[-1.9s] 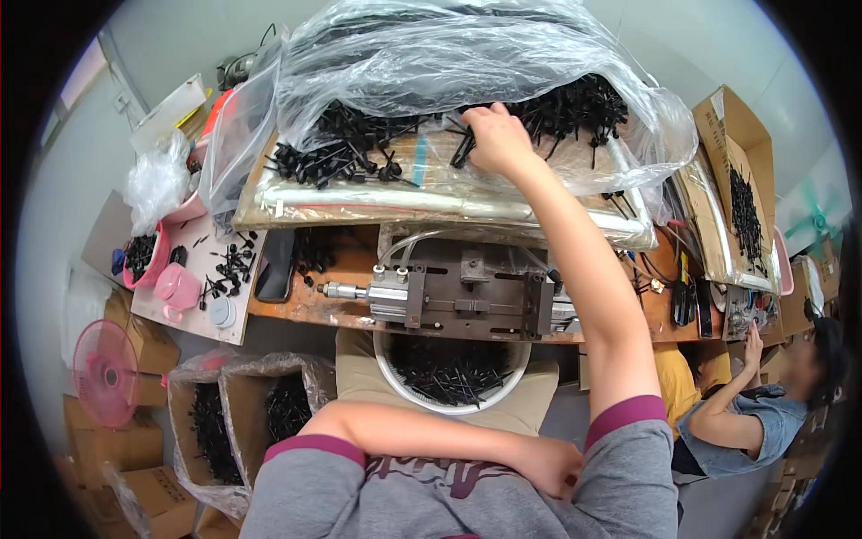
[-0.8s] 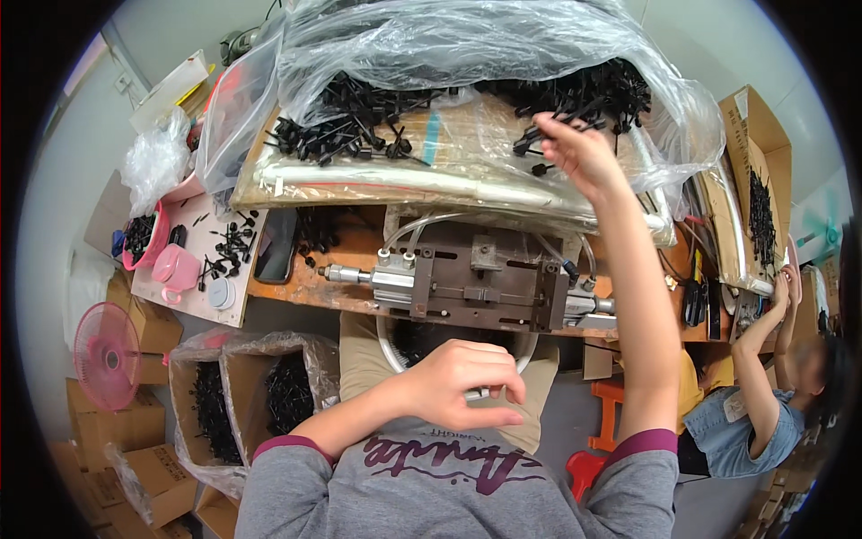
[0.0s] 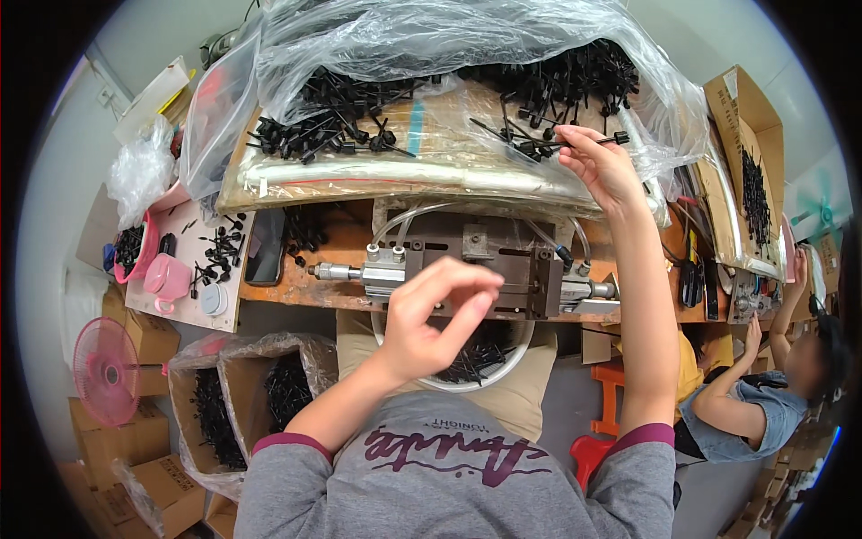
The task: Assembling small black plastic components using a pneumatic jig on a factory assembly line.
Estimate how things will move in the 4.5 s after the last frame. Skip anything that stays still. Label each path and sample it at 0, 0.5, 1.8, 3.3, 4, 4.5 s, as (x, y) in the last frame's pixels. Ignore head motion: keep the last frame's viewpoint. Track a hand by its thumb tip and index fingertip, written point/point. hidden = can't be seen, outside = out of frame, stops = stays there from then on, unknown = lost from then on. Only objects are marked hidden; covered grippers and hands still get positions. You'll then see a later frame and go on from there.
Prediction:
bunch of black plastic stems: (579, 141) (553, 267) hidden hidden hidden hidden
black plastic stem: hidden hidden (480, 278) (420, 317) hidden hidden
left hand: (479, 298)/(491, 282) (500, 326)/(518, 294) (471, 331)/(475, 316) (421, 335)/(427, 341) (411, 331)/(419, 325) (482, 357)/(495, 292)
right hand: (570, 130)/(560, 128) (538, 258)/(520, 251) (497, 349)/(509, 329) (457, 230)/(452, 211) (422, 307)/(423, 287) (675, 218)/(677, 215)

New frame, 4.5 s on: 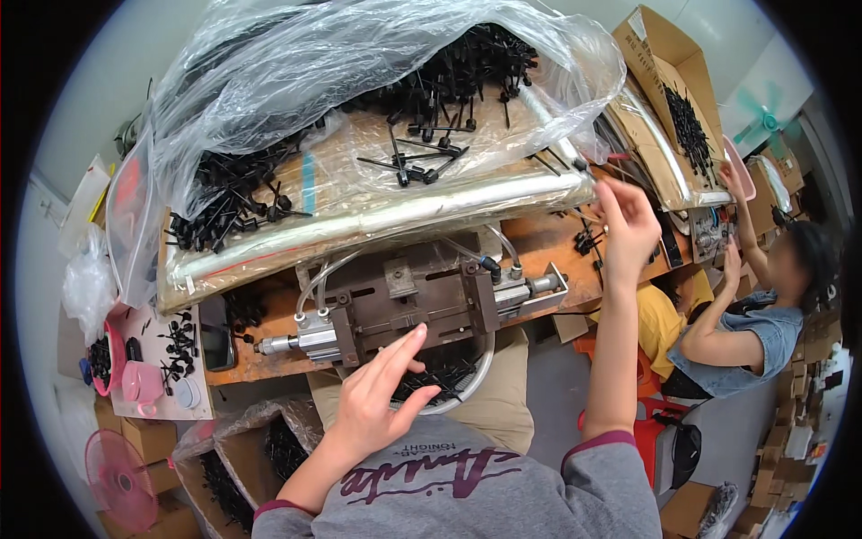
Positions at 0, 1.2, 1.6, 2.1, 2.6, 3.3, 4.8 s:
bunch of black plastic stems: (415, 167) (388, 173) (407, 128) (410, 310) (481, 319) (468, 346) (469, 356)
left hand: (430, 391)/(419, 332) (397, 407)/(392, 369) (404, 411)/(391, 364) (394, 346)/(393, 319) (421, 368)/(420, 353) (427, 371)/(425, 351) (423, 366)/(420, 346)
right hand: (598, 188)/(599, 183) (409, 176)/(409, 163) (395, 119)/(406, 123) (403, 306)/(398, 305) (473, 322)/(470, 316) (465, 364)/(459, 343) (485, 331)/(472, 342)

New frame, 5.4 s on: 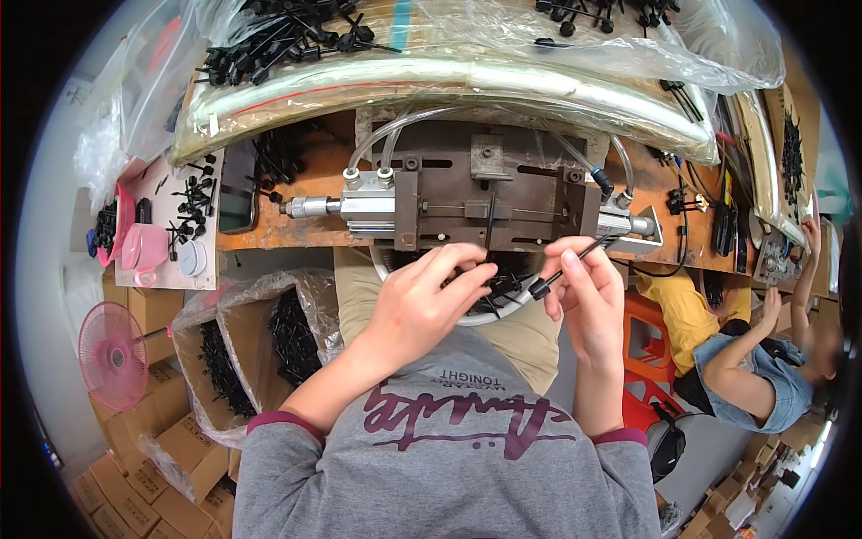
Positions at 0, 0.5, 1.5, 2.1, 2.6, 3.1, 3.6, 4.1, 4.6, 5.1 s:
bunch of black plastic stems: (563, 274) (553, 287) (529, 280) (539, 282) (512, 259) hidden hidden hidden hidden hidden
bunch of black plastic stems: hidden hidden hidden hidden hidden hidden (568, 9) (563, 28) (538, 47) (544, 122)
black plastic stem: (490, 222) (489, 202) hidden hidden hidden hidden hidden hidden hidden hidden
left hand: (482, 295)/(492, 270) (482, 270)/(487, 249) (495, 346)/(507, 322) (505, 340)/(510, 318) (492, 305)/(493, 283) (484, 268)/(487, 250) (488, 273)/(491, 256) (479, 338)/(498, 291) (492, 340)/(514, 302) (445, 242)/(437, 173)
right hand: (566, 255)/(550, 249) (536, 282)/(545, 285) (553, 246)/(529, 259) (557, 258)/(545, 265) (529, 256)/(523, 245) (526, 281)/(525, 267) (608, 15)/outside (587, 42)/(571, 22) (571, 63)/(564, 43) (571, 115)/(546, 76)

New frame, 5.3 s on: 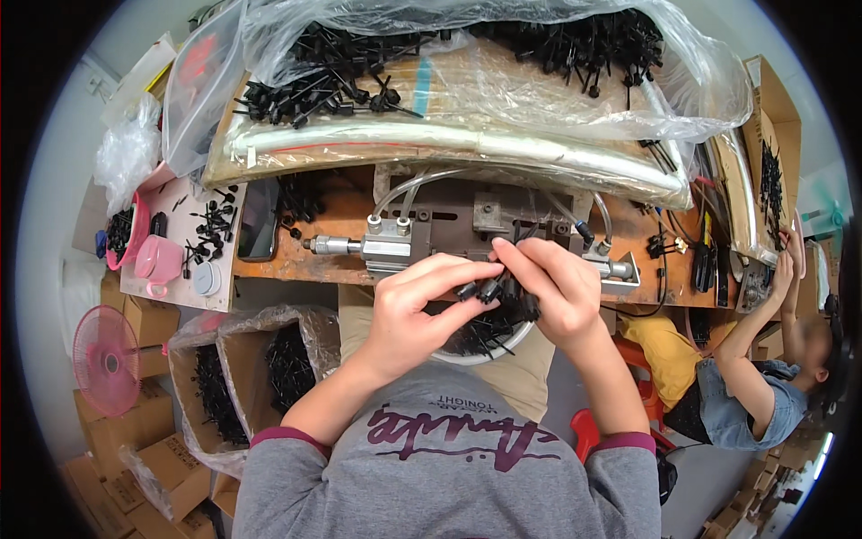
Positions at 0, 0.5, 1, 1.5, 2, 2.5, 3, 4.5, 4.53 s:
bunch of black plastic stems: (501, 291) (549, 307) (548, 317) (538, 334) (548, 325) (544, 328) (516, 328) hidden hidden
black plastic stem: hidden (489, 266) (489, 249) (488, 251) (488, 261) (488, 248) (486, 279) hidden hidden
left hand: (484, 306)/(493, 264) (483, 325)/(487, 304) (478, 309)/(485, 293) (479, 315)/(489, 295) (477, 323)/(485, 303) (480, 310)/(485, 293) (503, 345)/(508, 318) (482, 396)/(477, 356) (481, 402)/(478, 359)
right hand: (517, 285)/(508, 244) (542, 295)/(533, 267) (539, 301)/(537, 278) (528, 321)/(530, 301) (540, 297)/(544, 280) (535, 313)/(541, 305) (515, 327)/(517, 304) (491, 317)/(491, 298) (490, 315)/(489, 297)

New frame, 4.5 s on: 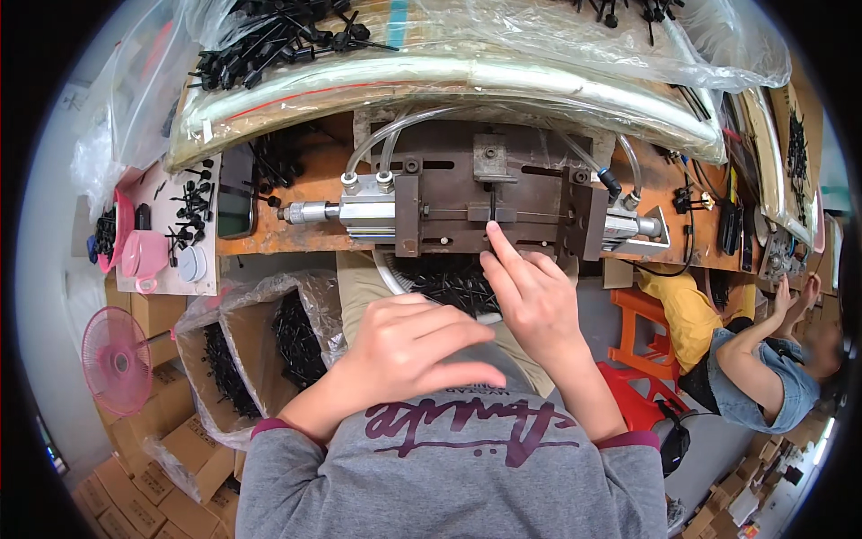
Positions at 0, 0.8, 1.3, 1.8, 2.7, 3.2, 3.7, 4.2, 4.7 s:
clear plastic bag: (735, 43) (735, 43) (735, 43) outside hidden hidden hidden hidden hidden
left hand: (488, 388)/(484, 338) outside outside (399, 426)/(362, 351) (324, 309)/(264, 230) (362, 307)/(306, 253) (377, 313)/(329, 266) (388, 309)/(350, 258) (405, 313)/(375, 263)
right hand: (498, 278)/(496, 257) (501, 273)/(496, 256) (479, 322)/(480, 303) unknown

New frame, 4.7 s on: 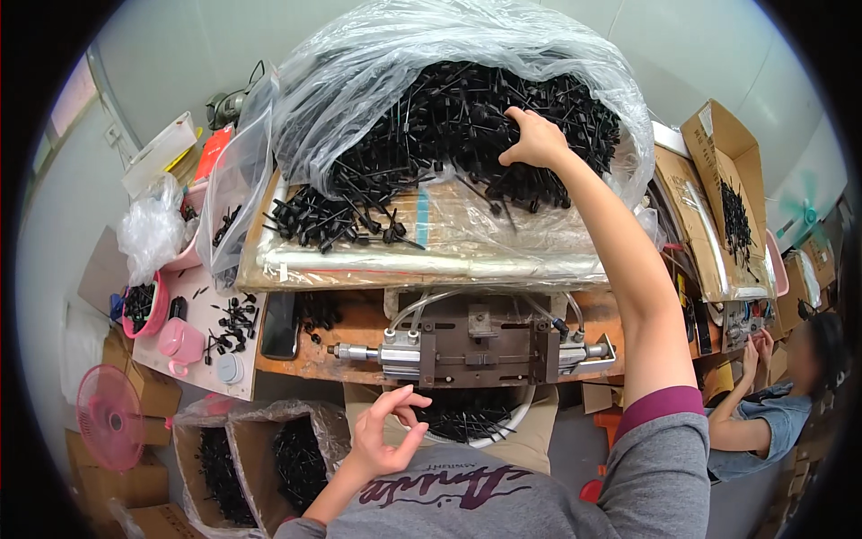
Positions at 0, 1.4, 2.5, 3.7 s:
heap of black plastic stems: (509, 159) (495, 212) stops
black plastic stem: hidden hidden (479, 328) (482, 346)
left hand: (422, 425)/(408, 388) (433, 445)/(438, 425) (445, 405)/(442, 365) (478, 399)/(480, 386)
right hand: (502, 163)/(506, 114) (535, 221)/(534, 178) (507, 326)/(515, 317) (474, 241)/(474, 225)

